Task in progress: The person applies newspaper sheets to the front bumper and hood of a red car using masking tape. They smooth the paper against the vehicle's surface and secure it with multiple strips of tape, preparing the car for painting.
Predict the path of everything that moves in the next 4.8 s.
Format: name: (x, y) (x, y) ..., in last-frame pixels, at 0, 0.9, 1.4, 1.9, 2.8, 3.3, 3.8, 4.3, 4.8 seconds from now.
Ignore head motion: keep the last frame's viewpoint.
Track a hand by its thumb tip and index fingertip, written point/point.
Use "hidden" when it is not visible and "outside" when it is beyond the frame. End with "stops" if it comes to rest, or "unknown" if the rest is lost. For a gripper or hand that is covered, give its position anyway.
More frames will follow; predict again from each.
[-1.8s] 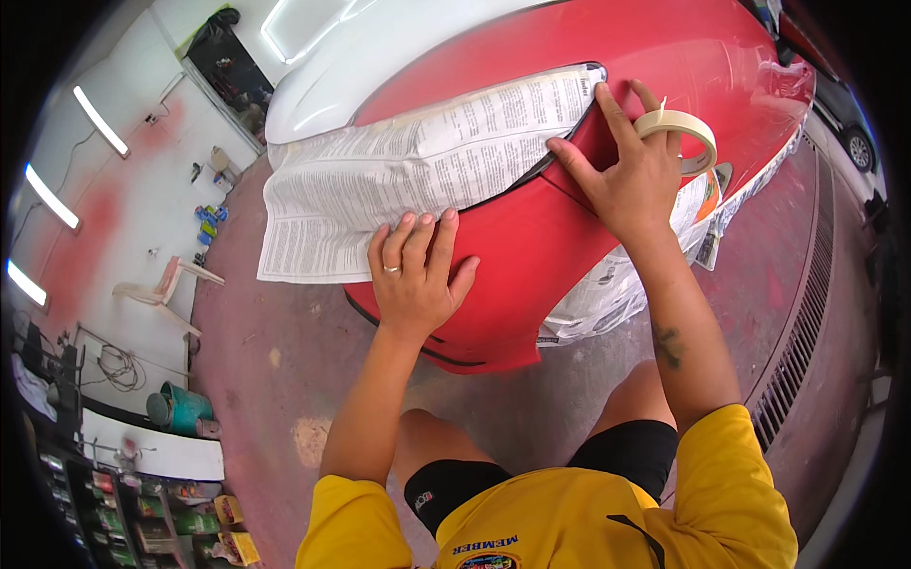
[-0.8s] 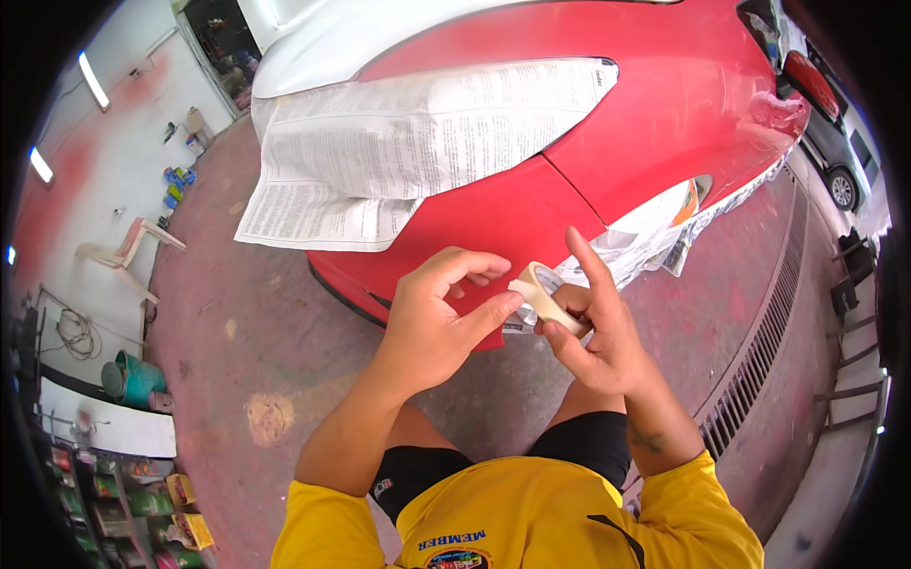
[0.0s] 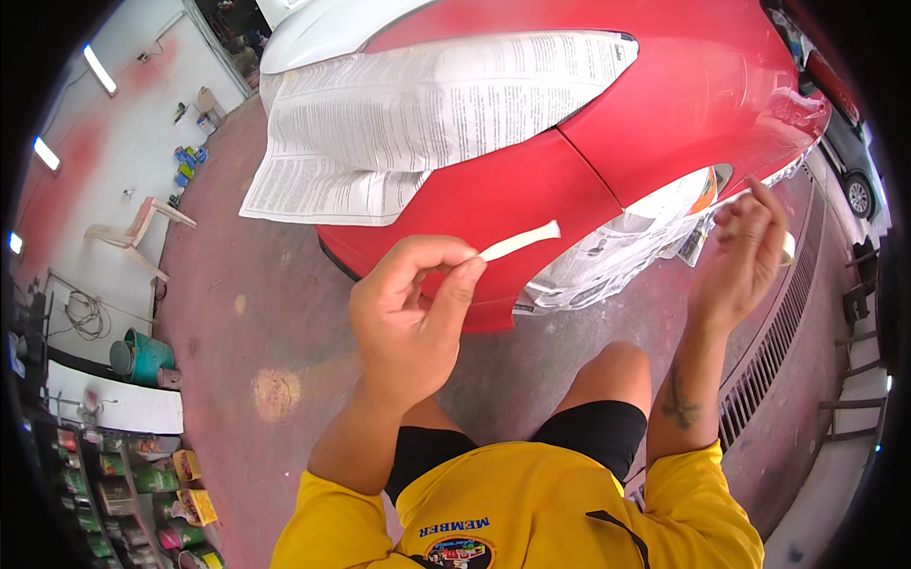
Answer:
roll of beige masking tape: (784, 249) (720, 125) (653, 107) (609, 119) (617, 132) (618, 118) (620, 115) (615, 117) (614, 122)
short strip of masking tape: (520, 240) (599, 102) (512, 130) (479, 146) (488, 152) (484, 145) stops
left hand: (468, 264)/(462, 258) (442, 167)/(453, 158) (430, 171)/(446, 155) (464, 169)/(445, 156) (460, 174)/(457, 161) (449, 165)/(452, 157) stops
right hand: (723, 202)/(731, 184) (626, 110)/(631, 106) (543, 132)/(549, 120) (510, 144)/(515, 137) (541, 155)/(532, 150) (525, 147)/(523, 136) stops

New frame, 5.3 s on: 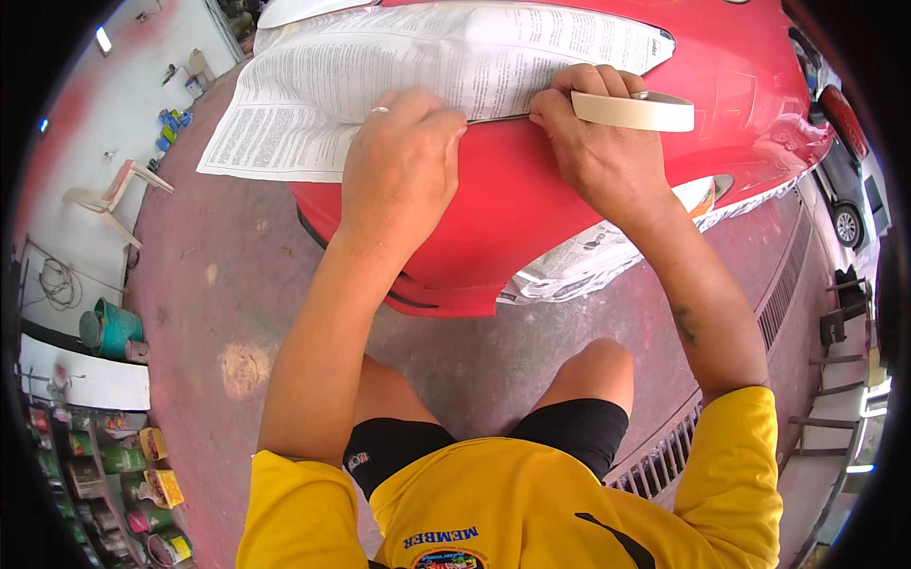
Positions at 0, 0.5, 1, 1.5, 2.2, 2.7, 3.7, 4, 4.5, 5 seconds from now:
roll of beige masking tape: (633, 111) (633, 109) (632, 103) (633, 99) (576, 355) (563, 343) (555, 340) (562, 343) (559, 347) (542, 346)
left hand: (456, 129)/(459, 123) (459, 131)/(458, 125) (467, 128)/(453, 124) (463, 127)/(448, 124) (447, 124)/(489, 99) (515, 112)/(555, 76) (476, 116)/(584, 59) (444, 124)/(545, 71) (460, 128)/(509, 14) (478, 123)/(497, 31)
right hand: (557, 117)/(550, 108) (553, 113)/(552, 106) (552, 111)/(555, 108) (555, 114)/(556, 109) (522, 358)/(529, 354) (511, 353)/(519, 348) (509, 347)/(516, 345) (514, 349)/(520, 347) (509, 353)/(518, 349) (496, 361)/(501, 356)

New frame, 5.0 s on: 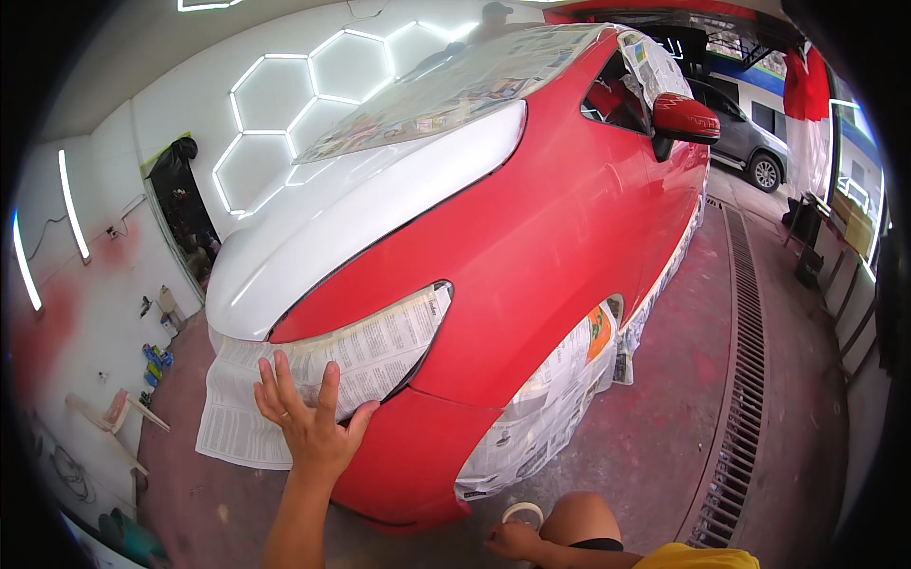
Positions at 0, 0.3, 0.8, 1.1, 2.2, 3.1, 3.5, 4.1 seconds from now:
left hand: (361, 403)/(326, 361) (367, 402)/(311, 357) (334, 423)/(259, 392) (401, 542)/(370, 523) (437, 305)/(421, 318) (452, 330)/(408, 298) (486, 325)/(434, 284) outside
right hand: (484, 545)/(490, 539) (485, 545)/(492, 538) (495, 545)/(501, 533) (498, 546)/(500, 523) (480, 543)/(472, 526) (511, 537)/(510, 508) (502, 543)/(497, 515) (488, 565)/(478, 546)

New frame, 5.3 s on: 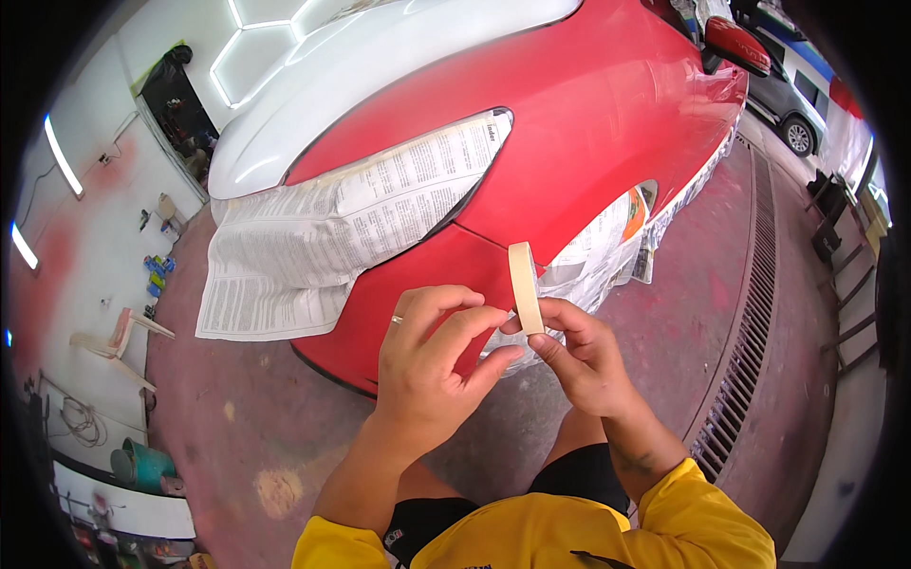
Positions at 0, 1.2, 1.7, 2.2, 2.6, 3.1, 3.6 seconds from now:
roll of beige masking tape: (525, 289) (510, 458) (499, 463) (528, 341) (615, 241) (573, 139) (556, 144)
short strip of masking tape: hidden hidden hidden (489, 352) (481, 294) (445, 207) (436, 218)
left hand: (504, 346)/(492, 317) (502, 474)/(490, 453) (480, 461)/(477, 457) (465, 355)/(462, 358) (459, 320)/(452, 324) (410, 230)/(397, 228) (406, 243)/(393, 229)
right hand: (531, 342)/(516, 307) (508, 484)/(500, 471) (497, 485)/(497, 475) (523, 337)/(510, 298) (630, 230)/(633, 204) (482, 193)/(480, 180) (477, 200)/(480, 195)

